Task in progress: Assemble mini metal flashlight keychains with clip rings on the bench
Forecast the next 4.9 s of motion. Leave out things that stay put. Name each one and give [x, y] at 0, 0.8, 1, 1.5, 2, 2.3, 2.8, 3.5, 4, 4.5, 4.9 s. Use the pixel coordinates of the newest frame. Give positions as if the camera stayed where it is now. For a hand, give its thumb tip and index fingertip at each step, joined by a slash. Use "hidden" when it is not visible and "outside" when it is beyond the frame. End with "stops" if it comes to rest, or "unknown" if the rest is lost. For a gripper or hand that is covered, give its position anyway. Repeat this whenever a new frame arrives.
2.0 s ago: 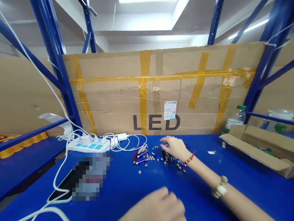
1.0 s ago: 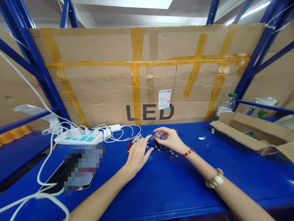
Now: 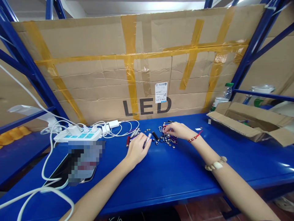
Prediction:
left hand: [150, 139]/[148, 143] [151, 142]/[151, 144] [151, 142]/[151, 144] [152, 142]/[152, 143] [152, 142]/[153, 140] [151, 141]/[152, 139] [150, 140]/[150, 139] [146, 138]/[146, 137] stops
right hand: [168, 132]/[165, 133] [167, 133]/[164, 132] [164, 137]/[165, 135] [169, 143]/[165, 142] [167, 142]/[159, 139] [164, 138]/[157, 136] [158, 139]/[156, 139] [148, 146]/[148, 146] [148, 145]/[150, 144] [149, 140]/[149, 140] [148, 135]/[146, 135]

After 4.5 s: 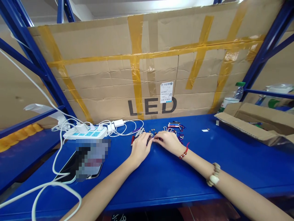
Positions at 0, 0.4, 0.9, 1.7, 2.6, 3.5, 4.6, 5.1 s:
blue mini flashlight body: [150, 138] [150, 137] [150, 138] [152, 143] [149, 142] [153, 139] [150, 139] [158, 144]
left hand: [152, 138]/[152, 137] [152, 138]/[153, 137] [151, 139]/[153, 137] [155, 141]/[155, 141] [152, 140]/[152, 141] [154, 140]/[154, 142] [150, 140]/[153, 141] [158, 146]/[158, 146]
right hand: [153, 140]/[154, 140] [153, 135]/[151, 135] [152, 138]/[152, 138] [155, 137]/[154, 129] [161, 134]/[156, 126] [157, 129]/[156, 125] [151, 137]/[148, 130] [151, 135]/[150, 129]

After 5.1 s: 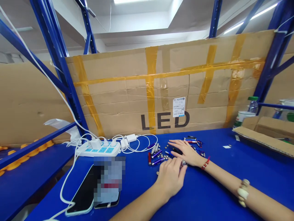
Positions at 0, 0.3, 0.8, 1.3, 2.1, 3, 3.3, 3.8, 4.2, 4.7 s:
blue mini flashlight body: [183, 164] [184, 165] [182, 165] [183, 166] [174, 158] [176, 165] [176, 166] [177, 167] [174, 157] [176, 156]
left hand: [184, 167]/[183, 167] [185, 167]/[184, 168] [185, 165]/[183, 168] [184, 166]/[184, 169] [176, 159]/[178, 164] [179, 161]/[179, 166] [179, 162]/[179, 167] [180, 164]/[179, 167] [175, 157]/[177, 162] [177, 158]/[180, 154]
right hand: [171, 152]/[168, 145] [172, 152]/[168, 147] [179, 150]/[175, 147] [179, 149]/[179, 149] [179, 154]/[175, 152] [182, 164]/[183, 162] [185, 167]/[185, 166] [179, 168]/[182, 169] [181, 150]/[178, 151] [180, 153]/[178, 152]

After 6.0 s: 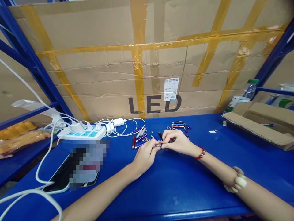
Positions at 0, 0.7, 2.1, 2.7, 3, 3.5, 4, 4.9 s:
blue mini flashlight body: [158, 145] [157, 142] [160, 146] [155, 146] [153, 146] [162, 160] [168, 168] [169, 168]
left hand: [158, 146]/[160, 148] [158, 144]/[161, 141] [159, 146]/[163, 149] [158, 145]/[162, 143] [159, 143]/[161, 141] [170, 160]/[169, 158] [174, 170]/[171, 165] [174, 172]/[171, 166]
right hand: [160, 146]/[164, 147] [159, 141]/[164, 144] [162, 148]/[164, 149] [158, 144]/[164, 146] [158, 139]/[165, 140] [167, 140]/[169, 140] [175, 130]/[171, 131] [176, 135]/[171, 135]

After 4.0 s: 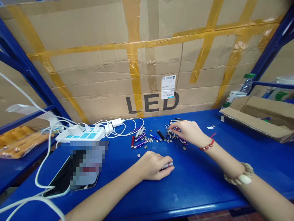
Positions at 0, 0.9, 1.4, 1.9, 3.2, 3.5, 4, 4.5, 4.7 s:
blue mini flashlight body: [167, 166] [168, 166] [167, 165] [158, 145] [156, 141] [156, 140] [157, 142] stops
metal end cap with clip ring: hidden hidden [172, 132] [164, 138] [158, 140] [158, 140] [159, 142] stops
left hand: [173, 168]/[170, 163] [173, 169]/[170, 164] [172, 168]/[170, 164] [160, 146]/[161, 144] [157, 143]/[161, 138] [156, 142]/[159, 137] [157, 143]/[162, 141] [156, 145]/[158, 145] [155, 146]/[158, 146]
right hand: [173, 128]/[170, 129] [174, 133]/[170, 133] [174, 132]/[173, 131] [166, 137]/[165, 137] [159, 141]/[157, 136] [158, 142]/[158, 138] [162, 142]/[161, 143] [161, 143]/[162, 146] [160, 144]/[162, 147]

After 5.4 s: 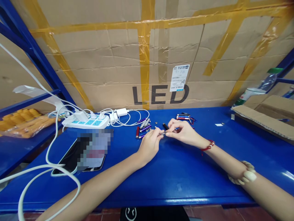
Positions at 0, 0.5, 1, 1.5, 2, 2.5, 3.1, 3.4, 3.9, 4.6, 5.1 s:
left hand: [161, 135]/[163, 136] [162, 134]/[167, 131] [160, 133]/[165, 130] [160, 132]/[164, 131] [163, 136]/[166, 139] [164, 139]/[167, 137] [162, 134]/[165, 132] [162, 133]/[164, 131] [161, 133]/[164, 132] [162, 134]/[165, 133] [162, 135]/[164, 136]
right hand: [165, 135]/[168, 136] [164, 133]/[168, 136] [164, 132]/[163, 127] [165, 132]/[164, 131] [167, 135]/[168, 135] [166, 137]/[171, 137] [165, 131]/[167, 134] [166, 132]/[165, 134] [166, 134]/[164, 133] [165, 134]/[164, 134] [167, 136]/[167, 137]

